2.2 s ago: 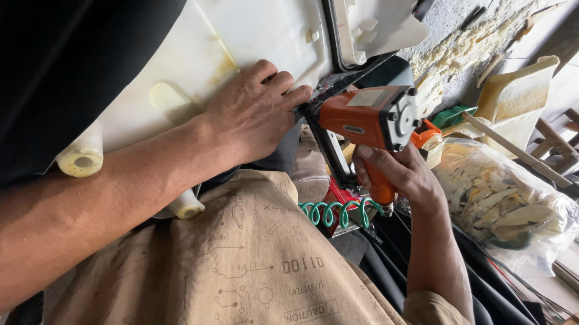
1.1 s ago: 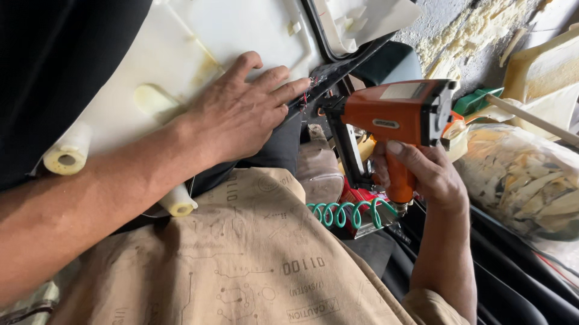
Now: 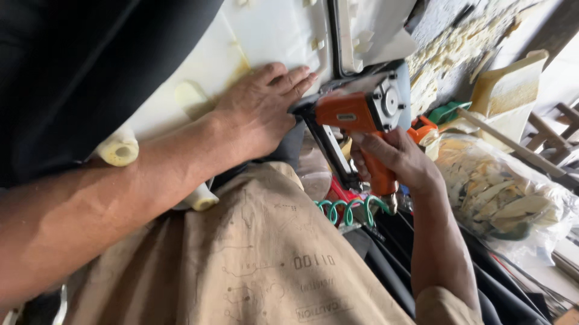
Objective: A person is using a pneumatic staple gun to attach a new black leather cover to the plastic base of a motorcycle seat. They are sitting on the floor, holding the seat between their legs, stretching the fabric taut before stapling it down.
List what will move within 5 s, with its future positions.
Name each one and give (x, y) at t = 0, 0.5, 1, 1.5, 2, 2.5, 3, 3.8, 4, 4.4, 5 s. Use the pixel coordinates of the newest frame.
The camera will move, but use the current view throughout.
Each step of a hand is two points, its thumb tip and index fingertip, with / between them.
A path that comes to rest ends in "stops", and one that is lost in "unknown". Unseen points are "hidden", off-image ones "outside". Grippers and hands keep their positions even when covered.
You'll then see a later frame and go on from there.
orange pneumatic staple gun: (362, 122) (372, 127) (365, 126) (362, 115) (355, 114) (393, 154) (380, 135) (396, 156) (360, 182) (322, 198) (320, 193)
motorcycle seat with white base and black cover: (222, 59) (224, 60) (223, 58) (226, 61) (231, 54) (229, 38) (236, 39) (234, 21) (240, 17) (273, 42) (256, 37)
left hand: (283, 137)/(270, 133) (285, 136)/(268, 133) (284, 139)/(267, 132) (288, 137)/(277, 124) (285, 140)/(290, 117) (283, 121)/(283, 111) (281, 123)/(293, 111) (278, 119)/(294, 107) (278, 115)/(302, 89) (275, 143)/(261, 113) (241, 139)/(225, 124)
right hand: (356, 141)/(364, 168) (371, 149)/(366, 164) (368, 153)/(376, 159) (370, 144)/(368, 139) (362, 146)/(373, 154) (384, 172)/(373, 183) (366, 148)/(353, 167) (380, 165)/(367, 183) (345, 190)/(360, 179) (304, 201)/(334, 198) (299, 196)/(332, 192)

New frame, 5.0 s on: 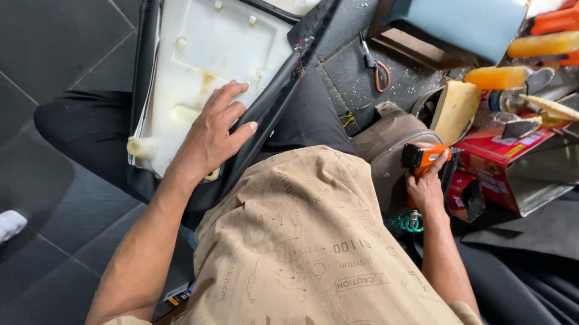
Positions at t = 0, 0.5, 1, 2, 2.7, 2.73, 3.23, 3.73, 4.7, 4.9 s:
orange pneumatic staple gun: (425, 162) (428, 159) (412, 99) (332, 65) (420, 158) (425, 161) (421, 169) (415, 184) stops
motorcycle seat with white base and black cover: (217, 63) (222, 69) (234, 73) (230, 82) (205, 80) (206, 79) (221, 81) (224, 83) (268, 107) (272, 114)
left hand: (256, 133)/(241, 128) (268, 135)/(266, 130) (293, 144)/(292, 104) (268, 126)/(268, 100) (250, 121)/(246, 107) (249, 119)/(244, 115) (242, 138)/(236, 142) (244, 135)/(227, 144) (174, 234)/(181, 244) (192, 234)/(186, 261)
right hand: (409, 178)/(448, 156) (420, 179)/(458, 154) (405, 118)/(415, 141) (338, 85)/(359, 96) (418, 177)/(451, 153) (419, 178)/(453, 155) (438, 150)/(457, 138) (321, 62)/(307, 40) unknown

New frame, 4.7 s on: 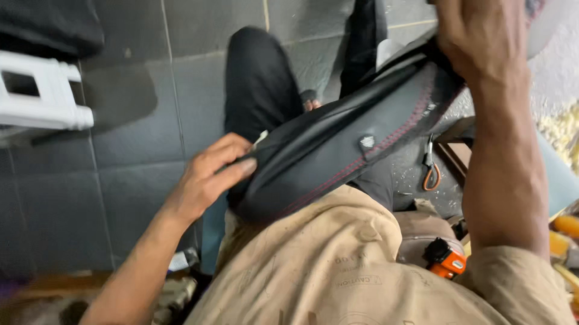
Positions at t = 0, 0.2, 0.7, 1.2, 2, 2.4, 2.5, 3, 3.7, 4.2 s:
orange pneumatic staple gun: (446, 262) (446, 262) (446, 262) (446, 262) (446, 262) (446, 262) (446, 262) (446, 262) (430, 244) (396, 190)
motorcycle seat with white base and black cover: (380, 117) (377, 125) (391, 133) (382, 109) (362, 135) (371, 131) (373, 130) (347, 61) (333, 98) (338, 101)
left hand: (251, 165)/(247, 177) (269, 171)/(248, 189) (305, 185)/(269, 192) (304, 169)/(303, 177) (295, 178)/(288, 186) (290, 179)/(295, 183) (289, 179)/(290, 187) (319, 130)/(291, 136) (327, 148)/(318, 156) (335, 157)/(330, 161)

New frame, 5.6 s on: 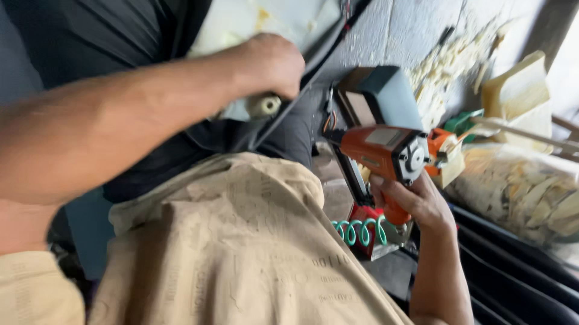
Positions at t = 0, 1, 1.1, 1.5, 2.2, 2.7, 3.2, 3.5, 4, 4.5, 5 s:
orange pneumatic staple gun: (382, 162) (283, 47) (282, 46) (319, 36) (317, 23) (381, 90) (349, 192) (349, 197) (375, 224) stops
motorcycle seat with white base and black cover: (267, 27) (263, 25) (262, 19) (268, 18) (273, 8) (268, 3) (280, 16) (295, 49) (385, 85) (495, 163) outside
left hand: (294, 100)/(285, 96) (272, 92)/(268, 100) (272, 90)/(269, 100) (281, 85)/(285, 87) (287, 84)/(293, 82) (284, 81)/(275, 83) (296, 71)/(284, 75) (280, 145)/(265, 127) (332, 146)/(327, 135) (511, 106)/(475, 120) outside
right hand: (375, 185)/(377, 203) (326, 102)/(329, 117) (322, 106)/(327, 121) (359, 87)/(369, 112) (350, 72)/(356, 89) (392, 122)/(385, 128) (334, 201)/(362, 192) (329, 204)/(356, 192) (388, 113)/(402, 87) (575, 195)/outside outside

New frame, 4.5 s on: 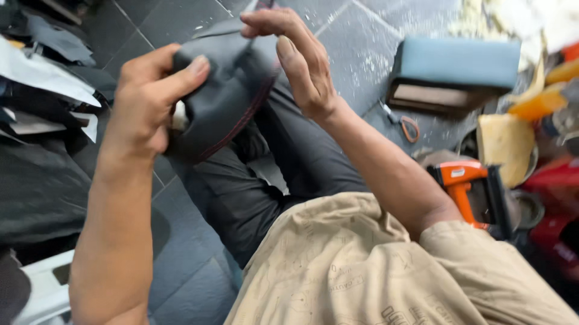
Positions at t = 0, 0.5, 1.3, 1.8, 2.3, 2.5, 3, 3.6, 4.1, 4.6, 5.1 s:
orange pneumatic staple gun: (468, 191) (468, 191) (468, 191) (468, 191) (445, 185) (448, 174) (340, 142) (325, 138) (313, 139) (277, 156) (265, 155)
motorcycle seat with white base and black cover: (222, 86) (241, 43) outside (261, 94) (278, 117) (281, 122) (290, 128) (277, 137) stops
left hand: (207, 69)/(193, 87) (218, 6)/(224, 17) outside (285, 121)/(269, 138) (317, 146)/(315, 149) (321, 144)/(316, 152) (310, 149)/(314, 154) (299, 163)/(297, 155) (283, 164)/(285, 167) (282, 164)/(287, 169) (290, 166)/(295, 170)
right hand: (284, 46)/(250, 24) outside outside (436, 72)/(424, 73) (447, 219)/(474, 183) (456, 203)/(479, 167) (361, 163)/(383, 178) (359, 154)/(369, 165) (354, 154)/(368, 166) (317, 168)/(332, 178) (301, 166)/(325, 183)

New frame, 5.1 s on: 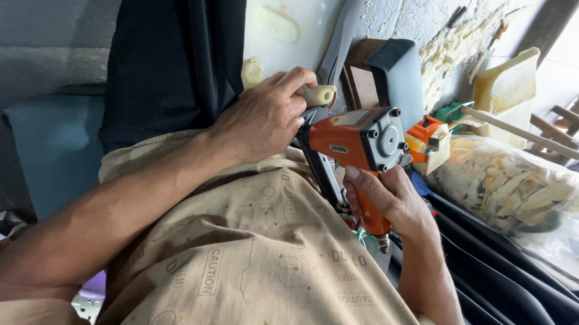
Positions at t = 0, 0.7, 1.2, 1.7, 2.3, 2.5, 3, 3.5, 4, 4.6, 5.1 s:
orange pneumatic staple gun: (353, 152) (385, 169) (393, 162) (406, 138) (409, 178) (406, 196) (402, 193) (388, 182) (400, 182) (477, 217) (449, 172)
strip of staples: hidden hidden hidden hidden hidden hidden hidden hidden (391, 190) (533, 174) (504, 159)
left hand: (295, 114)/(295, 121) (300, 116)/(291, 118) (300, 109)/(297, 110) (395, 187)/(381, 181) (389, 219)/(390, 192) (393, 248)/(403, 213) (388, 221)/(398, 190) (383, 211)/(392, 179) (382, 200)/(389, 172) (431, 202)/(428, 177) (416, 193)/(406, 172)
right hand: (349, 171)/(357, 210) (379, 191)/(383, 220) (389, 187)/(389, 200) (377, 135)/(368, 118) (405, 172)/(392, 168) (388, 206)/(377, 200) (329, 218)/(338, 207) (346, 227)/(351, 224) (383, 214)/(399, 210) (538, 211)/(547, 204) (544, 166)/(506, 151)

